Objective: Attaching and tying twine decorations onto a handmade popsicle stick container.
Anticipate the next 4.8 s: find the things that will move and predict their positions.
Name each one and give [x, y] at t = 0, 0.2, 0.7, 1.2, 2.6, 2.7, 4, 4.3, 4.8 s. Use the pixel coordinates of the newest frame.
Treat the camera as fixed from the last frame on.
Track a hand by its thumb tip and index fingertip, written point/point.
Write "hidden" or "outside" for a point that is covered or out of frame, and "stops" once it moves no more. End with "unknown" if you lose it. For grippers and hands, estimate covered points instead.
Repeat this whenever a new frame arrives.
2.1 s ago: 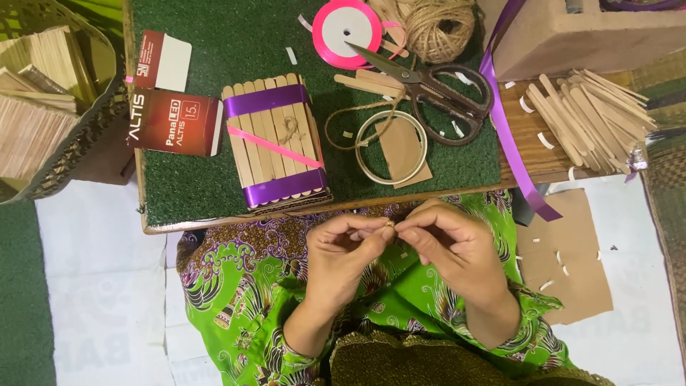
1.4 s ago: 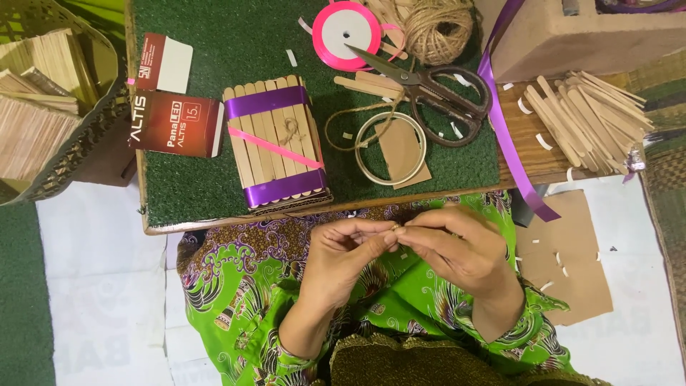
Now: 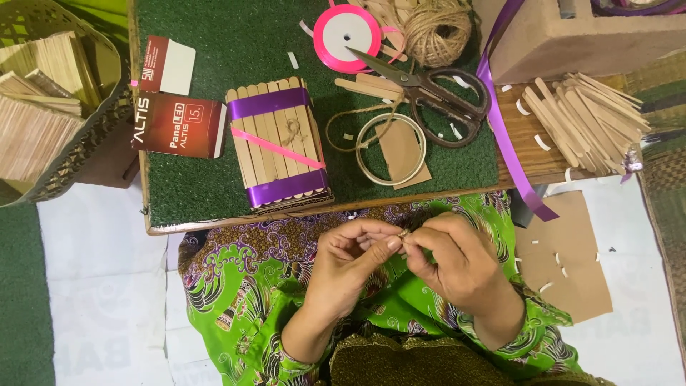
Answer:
small piece of jute twine: [404, 235] [405, 237] [406, 235] [404, 230] [406, 239] [406, 240] [412, 262] [407, 255] [407, 254]
left hand: [396, 246]/[399, 232] [397, 250]/[398, 236] [396, 247]/[374, 216] [394, 241]/[364, 222] [394, 246]/[367, 222] [393, 245]/[367, 221] [403, 266]/[383, 222] [399, 261]/[368, 224] [397, 263]/[361, 232]
right hand: [406, 239]/[415, 233] [403, 248]/[413, 236] [406, 244]/[417, 235] [407, 237]/[413, 228] [411, 249]/[415, 236] [411, 250]/[414, 237] [419, 267]/[417, 253] [411, 265]/[416, 253] [408, 266]/[415, 254]

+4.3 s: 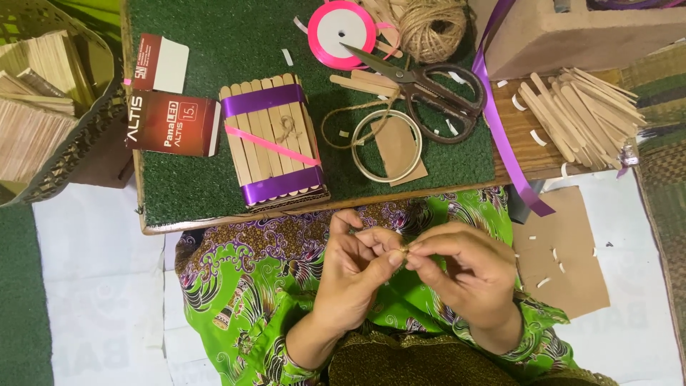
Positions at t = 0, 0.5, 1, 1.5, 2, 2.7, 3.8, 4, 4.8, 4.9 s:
small piece of jute twine: [405, 252] [405, 250] [408, 246] [403, 244] [394, 248] [405, 260] [400, 246] [393, 248] [387, 242] [389, 242]
left hand: [397, 258]/[365, 222] [394, 260]/[359, 229] [400, 258]/[353, 241] [396, 258]/[350, 254] [387, 255]/[343, 236] [395, 266]/[367, 230] [392, 257]/[349, 242] [386, 257]/[340, 232] [376, 250]/[336, 228] [379, 252]/[336, 230]
right hand: [409, 262]/[414, 250] [406, 263]/[413, 250] [413, 251]/[415, 247] [408, 253]/[409, 249] [408, 262]/[404, 249] [415, 272]/[411, 258] [405, 252]/[405, 243] [399, 256]/[402, 247] [399, 252]/[394, 247] [398, 251]/[395, 248]

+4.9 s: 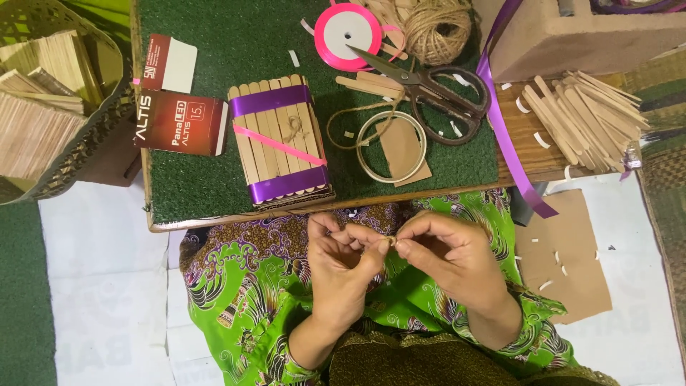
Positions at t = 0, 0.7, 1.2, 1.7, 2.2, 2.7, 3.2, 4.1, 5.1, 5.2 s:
small piece of jute twine: [391, 240] [382, 235] [382, 242] [375, 255] [367, 255] [366, 260] stops
left hand: [381, 250]/[339, 228] [374, 245]/[343, 225] [378, 253]/[338, 237] [372, 261]/[343, 228] [359, 263]/[331, 237] [361, 264]/[325, 247] [362, 263]/[324, 250] [360, 269]/[325, 250] stops
right hand: [400, 249]/[397, 246] [391, 243]/[384, 231] [385, 246]/[390, 240] [379, 260]/[381, 256] [381, 261]/[372, 252] [377, 271]/[370, 261] [376, 275]/[370, 253] [376, 280]/[377, 267] [375, 266]/[379, 260] [376, 267]/[381, 261]

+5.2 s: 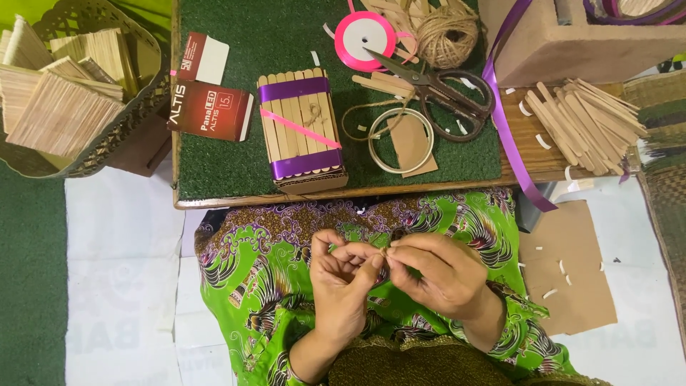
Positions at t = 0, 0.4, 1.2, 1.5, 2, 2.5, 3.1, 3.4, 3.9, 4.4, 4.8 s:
small piece of jute twine: [384, 251] [384, 257] [384, 256] [383, 253] [381, 256] [378, 262] [397, 284] [394, 278] [389, 267] [391, 255] [419, 208]
left hand: [377, 262]/[343, 242] [381, 267]/[343, 247] [378, 265]/[339, 246] [378, 263]/[338, 246] [376, 264]/[336, 241] [375, 268]/[340, 241] [387, 292]/[382, 246] [386, 287]/[356, 242] [383, 276]/[355, 240] [390, 261]/[364, 234] [422, 214]/[419, 195]
right hand: [389, 256]/[394, 250] [389, 257]/[396, 256] [385, 258]/[395, 253] [387, 254]/[393, 251] [389, 261]/[391, 253] [393, 271]/[388, 262] [407, 292]/[404, 281] [400, 278]/[404, 272] [393, 279]/[387, 262] [394, 258]/[397, 251] [431, 212]/[418, 206]

